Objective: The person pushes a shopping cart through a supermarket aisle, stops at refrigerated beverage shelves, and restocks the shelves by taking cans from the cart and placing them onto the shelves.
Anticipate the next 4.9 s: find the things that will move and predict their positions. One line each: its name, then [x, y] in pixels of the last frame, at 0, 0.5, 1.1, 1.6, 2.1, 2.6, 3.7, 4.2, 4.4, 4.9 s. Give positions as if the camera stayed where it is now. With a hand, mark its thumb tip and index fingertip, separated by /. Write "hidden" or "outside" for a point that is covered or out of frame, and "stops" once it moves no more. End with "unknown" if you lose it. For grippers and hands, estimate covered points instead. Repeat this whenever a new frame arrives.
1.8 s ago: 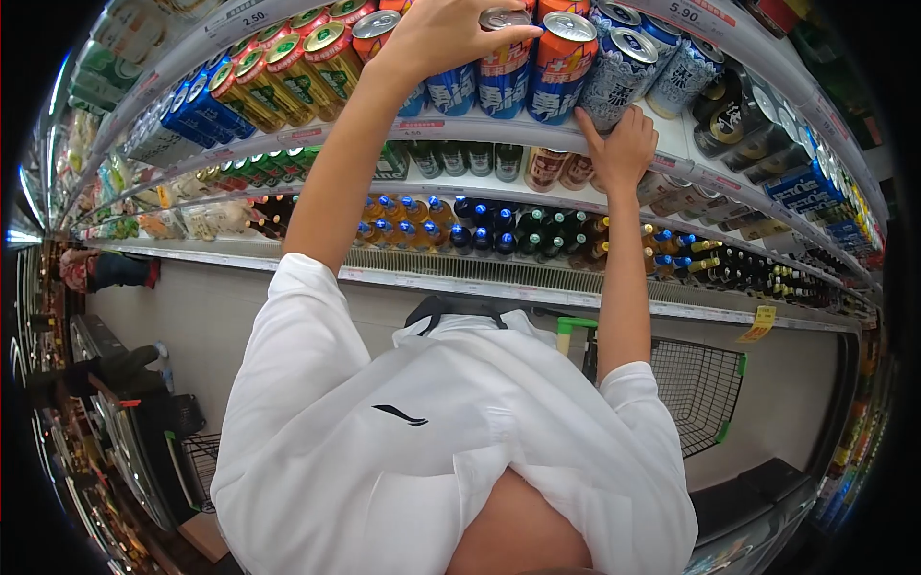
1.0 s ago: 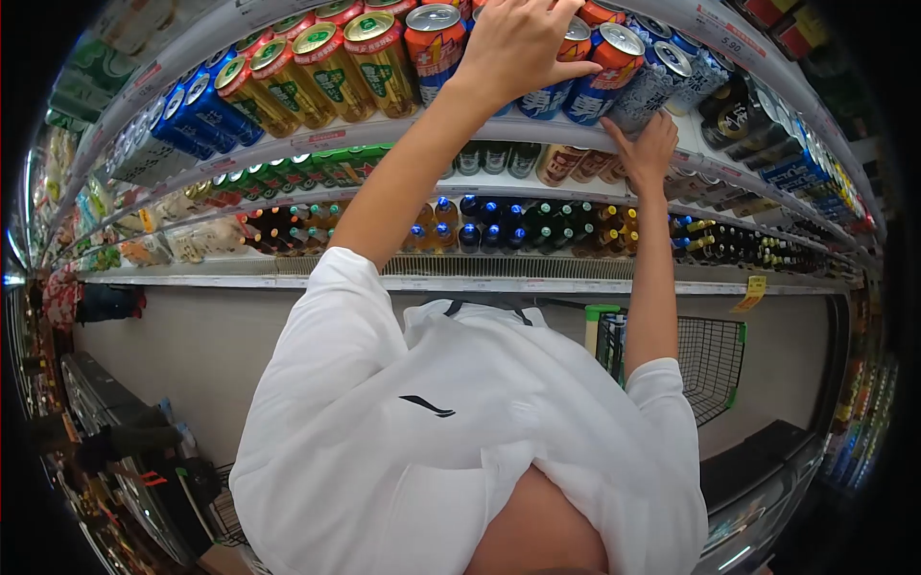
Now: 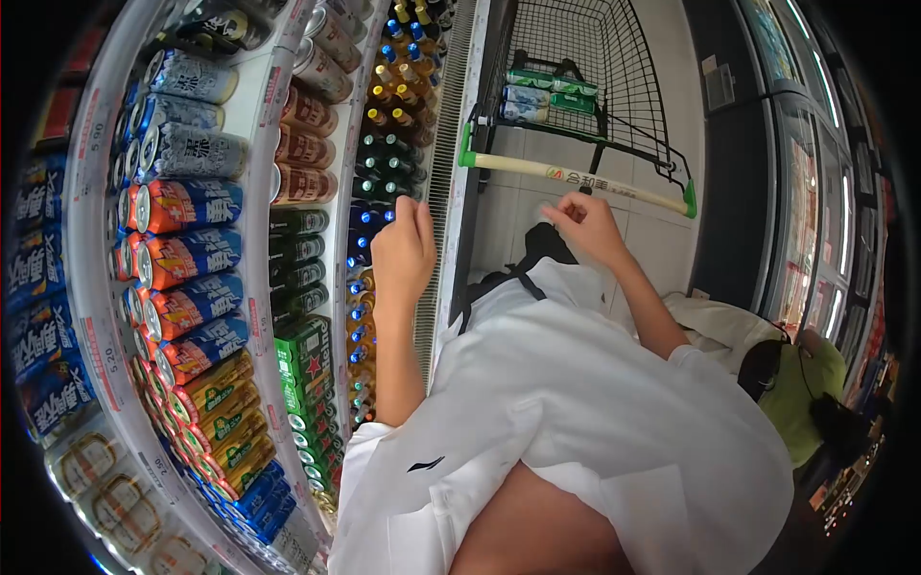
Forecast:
black wire shopping cart with green trim: [576, 93] [599, 80] [555, 50] stops
blue and white beer can: [524, 112] [524, 112] [524, 112] [529, 111] [544, 114] [570, 105] [482, 43] [209, 68] [159, 93] [176, 102]
left hand: [424, 210]/[418, 218] [519, 136]/[515, 135] [535, 106]/[534, 107] [523, 107]/[509, 102] [523, 112]/[519, 116] [546, 99]/[545, 99] [507, 39]/[462, 13] [257, 50]/[198, 49] [206, 78]/[159, 72] [169, 146]/[131, 128]
right hand: [548, 213]/[560, 224] [661, 143]/[671, 143] [602, 120]/[602, 124] [549, 118]/[551, 117] [556, 120]/[563, 125] [586, 107]/[597, 122] [481, 60]/[467, 61] [245, 96]/[236, 69] [212, 119]/[200, 93] [222, 130]/[211, 87]

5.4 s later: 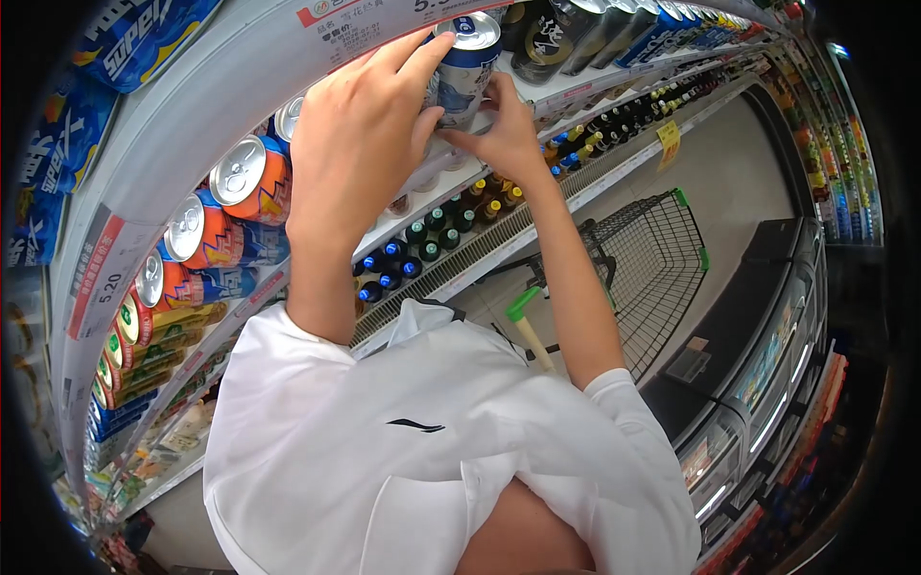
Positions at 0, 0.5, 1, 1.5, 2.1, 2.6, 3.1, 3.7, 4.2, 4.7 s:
blue and white beer can: [465, 65] [463, 85] [462, 88] [471, 76] stops
blue and white beer can: [429, 98] [421, 125] [415, 115] [408, 120] [400, 107] stops
left hand: [432, 113]/[452, 41] [444, 77]/[457, 38] [445, 80]/[457, 36] [433, 84]/[421, 49] [441, 89]/[436, 43] [439, 94]/[417, 38] [421, 97]/[409, 34] [431, 85]/[401, 33] [431, 84]/[407, 32] [428, 85]/[401, 41]
right hand: [440, 134]/[475, 80] [440, 138]/[478, 79] [442, 140]/[476, 82] [457, 148]/[494, 112] [410, 179]/[449, 137] unknown

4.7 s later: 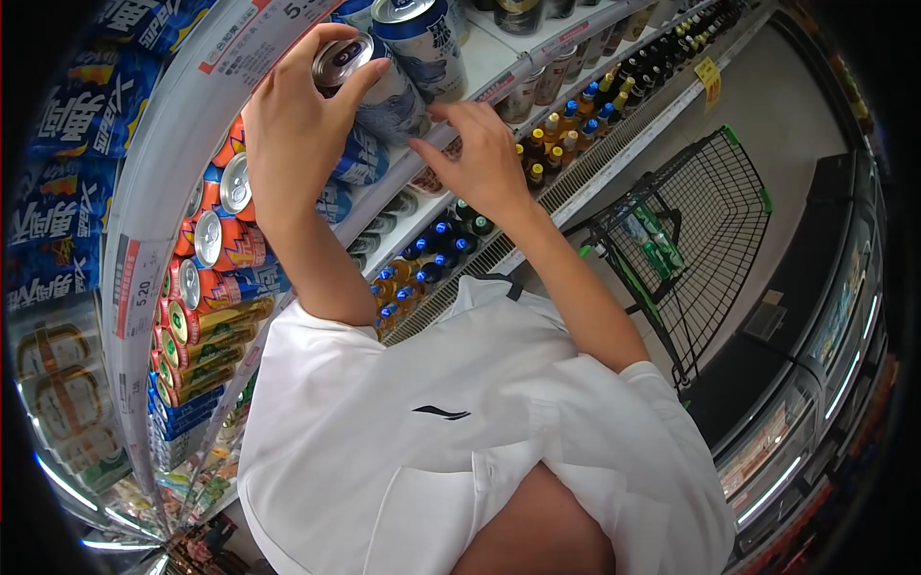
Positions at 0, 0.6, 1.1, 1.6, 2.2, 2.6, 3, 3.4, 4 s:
blue and white beer can: [422, 45] [422, 45] [422, 45] [422, 45] [434, 42] [414, 41] [419, 52] [394, 40] [394, 40]
blue and white beer can: [377, 91] [376, 86] [376, 86] [379, 85] [411, 106] stops
left hand: [373, 65]/[338, 36] [395, 68]/[366, 23] [369, 71]/[351, 41] [365, 64]/[350, 42] [422, 17]/outside [442, 8]/outside outside [677, 246]/[672, 242] [637, 227]/[641, 223]
right hand: [420, 145]/[438, 112] [412, 144]/[432, 106] [408, 148]/[435, 112] [406, 148]/[439, 112] [450, 109]/[477, 64] [456, 104]/[477, 57] [664, 224]/[671, 213] [667, 302]/[668, 305] [677, 282]/[678, 284]

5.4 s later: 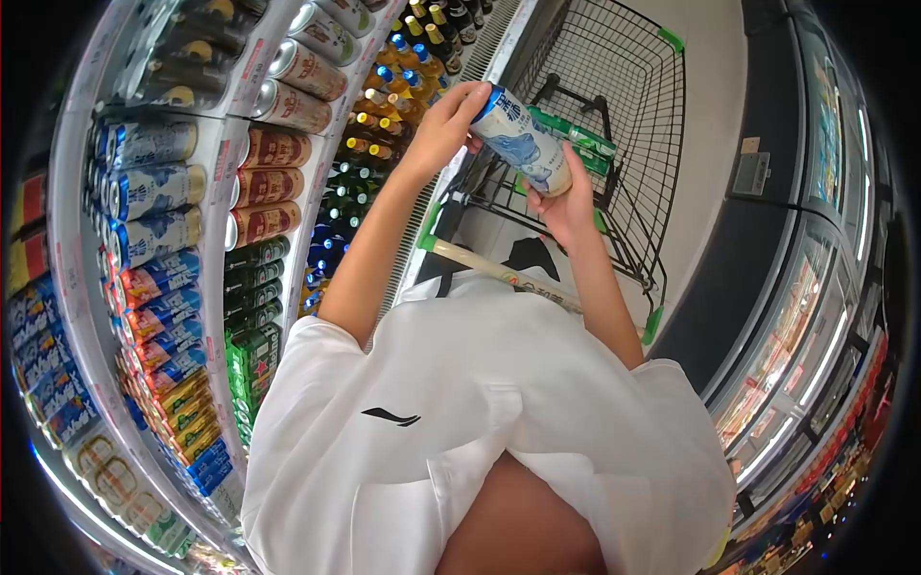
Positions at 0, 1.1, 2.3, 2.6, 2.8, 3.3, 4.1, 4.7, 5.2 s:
black wire shopping cart with green trim: [590, 158] [590, 158] [590, 158] [590, 158] [590, 158] [590, 158] [593, 139] [634, 93] [653, 34]
blue and white beer can: [521, 139] [144, 161] [169, 134] [168, 135] [168, 134] [167, 137] [159, 147] [159, 147] hidden
left hand: [486, 91]/[491, 97] [143, 184]/[94, 188] [132, 200]/[102, 192] [130, 203]/[103, 193] [130, 204]/[105, 194] [129, 201]/[108, 193] [476, 220]/[467, 221] [532, 130]/[523, 134] [572, 22]/[556, 25]
right hand: [568, 144]/[535, 157] [173, 180]/[172, 137] [201, 168]/[190, 121] [200, 169]/[191, 123] [201, 169]/[192, 122] [203, 173]/[193, 125] [638, 285]/[634, 307] [688, 225]/[682, 236] [706, 118]/[703, 128]

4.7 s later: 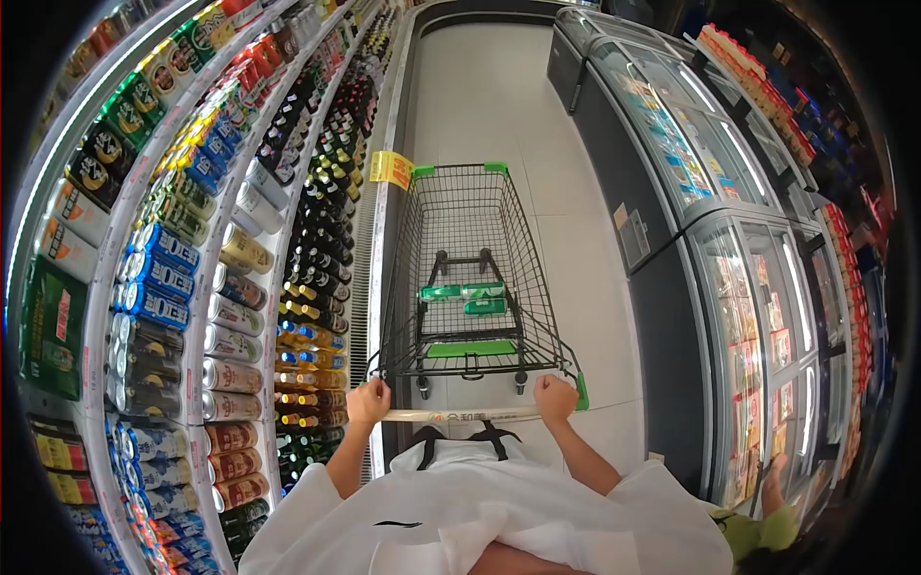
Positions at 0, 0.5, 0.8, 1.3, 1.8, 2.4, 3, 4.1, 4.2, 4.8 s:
black wire shopping cart with green trim: [468, 287] [467, 192] [456, 144] [452, 100] [463, 76] [464, 63] [449, 43] [451, 27] [453, 24] [456, 12]
left hand: [384, 385]/[379, 391] [384, 271]/[376, 279] [384, 226]/[377, 230] [396, 165]/[393, 168] [413, 140]/[409, 142] [420, 118]/[415, 121] [420, 86]/[415, 89] [424, 50]/[419, 54] [425, 45]/[420, 49] [428, 31]/[422, 34]
right hand: [544, 377]/[545, 387] [519, 275]/[522, 285] [514, 222]/[518, 232] [513, 157]/[517, 165] [518, 129]/[523, 135] [514, 108]/[519, 112] [501, 76]/[504, 79] [491, 45]/[494, 49] [490, 41]/[493, 44] [485, 26]/[487, 29]

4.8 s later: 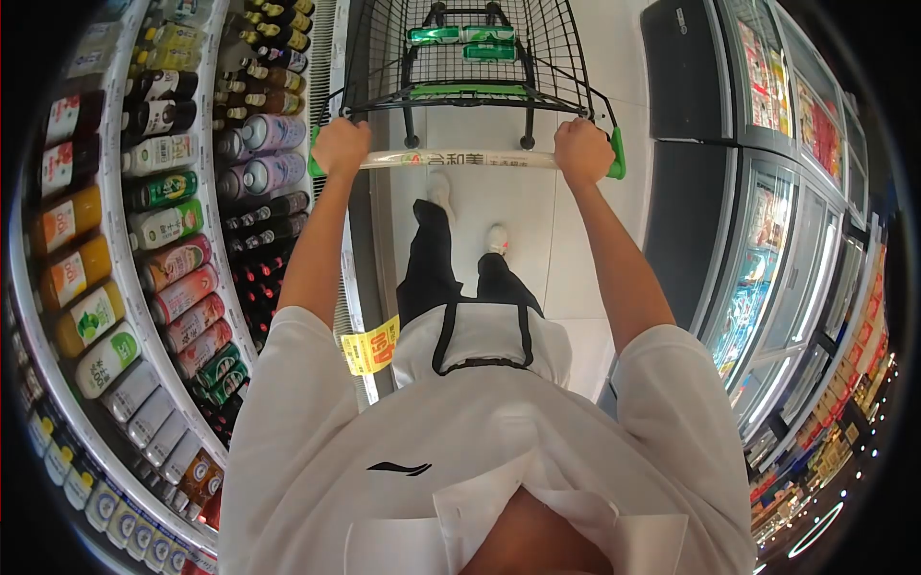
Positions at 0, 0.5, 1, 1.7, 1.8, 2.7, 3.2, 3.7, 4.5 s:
black wire shopping cart with green trim: [468, 57] outside outside outside outside outside outside outside outside
left hand: [362, 124]/[346, 134] [340, 24]/[329, 34] outside outside outside outside outside outside/[357, 17] outside/[369, 8]
right hand: [571, 126]/[572, 137] [533, 34]/[537, 47] outside/[528, 5] outside outside outside/[538, 2] outside/[543, 7] outside/[564, 23] outside

